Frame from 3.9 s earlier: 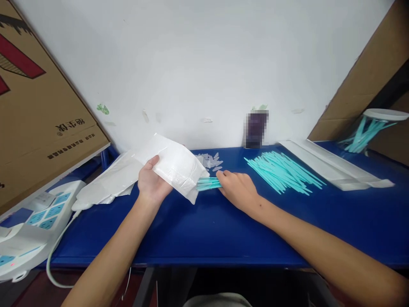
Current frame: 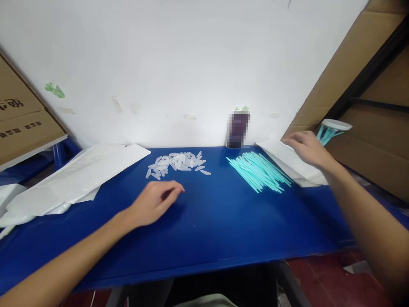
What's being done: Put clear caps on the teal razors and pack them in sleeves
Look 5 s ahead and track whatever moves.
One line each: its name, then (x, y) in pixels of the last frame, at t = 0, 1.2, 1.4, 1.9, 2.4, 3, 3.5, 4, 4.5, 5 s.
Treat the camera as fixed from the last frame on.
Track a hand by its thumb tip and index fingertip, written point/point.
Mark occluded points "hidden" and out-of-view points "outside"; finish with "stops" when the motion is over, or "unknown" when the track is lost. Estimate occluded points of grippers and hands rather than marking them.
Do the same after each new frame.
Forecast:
bunch of teal razors: (245, 172) (234, 176) (234, 189) (196, 204) (203, 199) (195, 197) (195, 197) (195, 200) (194, 202) (195, 204)
left hand: (180, 190)/(184, 196) (174, 190)/(171, 196) (175, 190)/(173, 196) (172, 179)/(172, 188) (177, 192)/(165, 201) (189, 199)/(177, 202) (185, 212)/(189, 209) (188, 209)/(193, 197) (179, 199)/(192, 192) (180, 191)/(188, 185)

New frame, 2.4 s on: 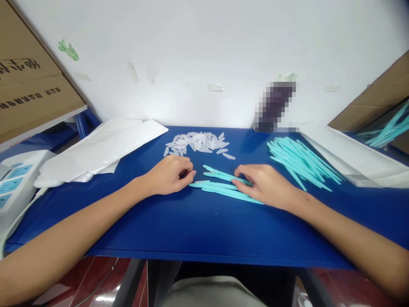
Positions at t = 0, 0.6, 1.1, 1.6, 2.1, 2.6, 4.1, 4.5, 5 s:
bunch of teal razors: (229, 185) (221, 181) (220, 182) (220, 184) (218, 186) (217, 188) (221, 191) stops
left hand: (196, 173)/(183, 182) (209, 182)/(195, 184) (205, 196)/(209, 193) (208, 193)/(213, 181) (198, 181)/(212, 175) (200, 172)/(208, 167) (203, 178)/(215, 164) (203, 178)/(215, 165) (203, 181)/(213, 174)
right hand: (234, 181)/(236, 181) (230, 197)/(220, 195) (233, 202)/(218, 195) (232, 206)/(217, 196) (231, 200)/(217, 191) (228, 194)/(219, 180) (233, 193)/(218, 185) (232, 193)/(218, 181) (230, 200)/(215, 185)

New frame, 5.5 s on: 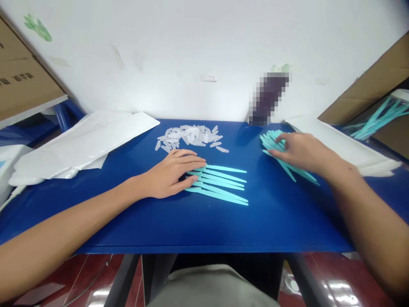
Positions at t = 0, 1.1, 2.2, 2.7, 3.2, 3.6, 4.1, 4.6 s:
bunch of teal razors: (279, 151) (258, 152) (225, 166) (226, 164) (223, 162) (222, 163) stops
left hand: (198, 179)/(208, 167) (196, 170)/(205, 156) (198, 177)/(207, 169) (200, 180)/(209, 159) (201, 179)/(208, 162) (200, 180)/(208, 163) (201, 180)/(207, 161) (200, 179)/(207, 160)
right hand: (269, 149)/(276, 143) (255, 152)/(266, 156) (228, 165)/(230, 169) (231, 159)/(228, 158) (225, 159)/(223, 155) (229, 160)/(223, 159) (228, 160)/(221, 159) (222, 165)/(217, 164)

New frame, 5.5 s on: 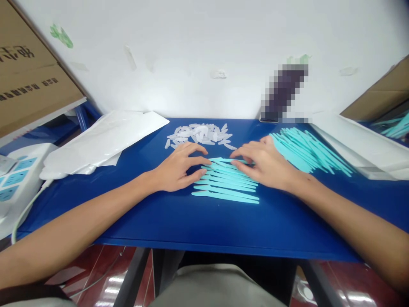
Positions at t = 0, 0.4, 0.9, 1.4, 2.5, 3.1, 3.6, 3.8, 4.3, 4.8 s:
bunch of teal razors: (229, 165) (230, 165) (232, 164) (232, 162) (225, 159) (225, 159) (224, 159) (223, 159) (223, 161) (230, 165)
left hand: (206, 171)/(213, 167) (207, 178)/(215, 174) (207, 175)/(216, 165) (208, 179)/(217, 162) (206, 199)/(209, 190) (207, 183)/(211, 173) (208, 180)/(211, 165) (208, 179)/(211, 163) (199, 164)/(186, 176) (196, 158)/(202, 145)
right hand: (233, 162)/(231, 161) (236, 165)/(235, 168) (241, 167)/(239, 168) (241, 160)/(233, 155) (231, 179)/(221, 172) (228, 184)/(216, 176) (232, 175)/(220, 168) (233, 174)/(220, 168) (231, 172)/(221, 163) (246, 161)/(233, 161)

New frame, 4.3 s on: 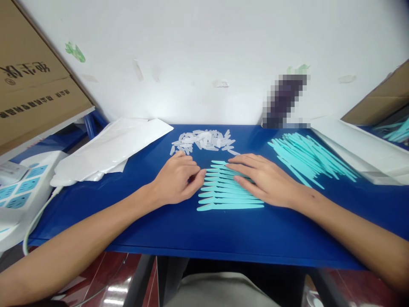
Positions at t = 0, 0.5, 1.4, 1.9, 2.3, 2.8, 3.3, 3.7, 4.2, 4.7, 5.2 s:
bunch of teal razors: (228, 167) (235, 171) (235, 171) (235, 171) hidden hidden hidden hidden hidden hidden hidden
teal razor: (233, 165) (240, 163) (245, 160) (243, 151) (236, 165) (233, 165) (232, 162) (238, 162) stops
clear razor cap: hidden hidden (200, 160) (200, 162) (199, 167) (207, 167) (209, 161) (219, 159) stops
clear razor cap: hidden hidden hidden hidden hidden hidden hidden (195, 147) (207, 166) (201, 165) (206, 165)
left hand: (205, 170)/(192, 183) (201, 164)/(207, 151) (198, 164)/(206, 159) (198, 162)/(198, 162) (199, 170)/(192, 173) (207, 171)/(206, 168) (210, 165)/(210, 162) (196, 161)/(197, 149) (195, 156)/(189, 167) (198, 165)/(198, 165) (201, 167)/(196, 168)
right hand: (236, 178)/(225, 168) (251, 166)/(237, 166) (251, 162)/(249, 165) (253, 153)/(250, 153) (244, 167)/(239, 165) (245, 166)/(241, 166) (242, 166)/(236, 163) (243, 167)/(237, 164) (246, 165)/(245, 169) (241, 169)/(236, 166) (243, 168)/(236, 166)

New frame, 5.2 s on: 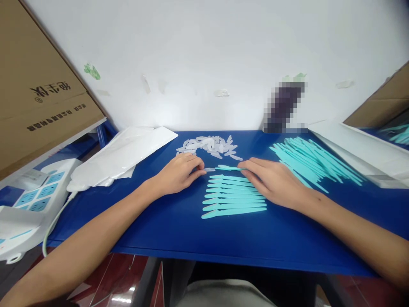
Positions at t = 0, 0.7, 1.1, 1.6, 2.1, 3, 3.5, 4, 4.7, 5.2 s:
teal razor: hidden hidden (235, 178) (235, 178) (237, 177) (240, 165) (239, 166) (237, 168) (243, 175) (243, 175)
clear razor cap: (210, 170) (216, 176) (222, 166) stops
clear razor cap: hidden hidden hidden (194, 157) (207, 172) (210, 164) (211, 165) (212, 166) (222, 176) (222, 176)
left hand: (205, 172)/(200, 173) (216, 177)/(215, 175) (192, 163)/(199, 167) (191, 164)/(197, 159) (204, 173)/(208, 172) (205, 165)/(203, 166) (207, 168)/(204, 169) (207, 168)/(204, 170) (197, 163)/(198, 156) (196, 166)/(201, 160)
right hand: (245, 172)/(238, 171) (242, 177)/(237, 176) (249, 169)/(241, 163) (244, 178)/(238, 176) (247, 178)/(245, 180) (246, 170)/(237, 163) (246, 172)/(235, 166) (247, 171)/(235, 168) (246, 170)/(242, 166) (245, 176)/(238, 169)

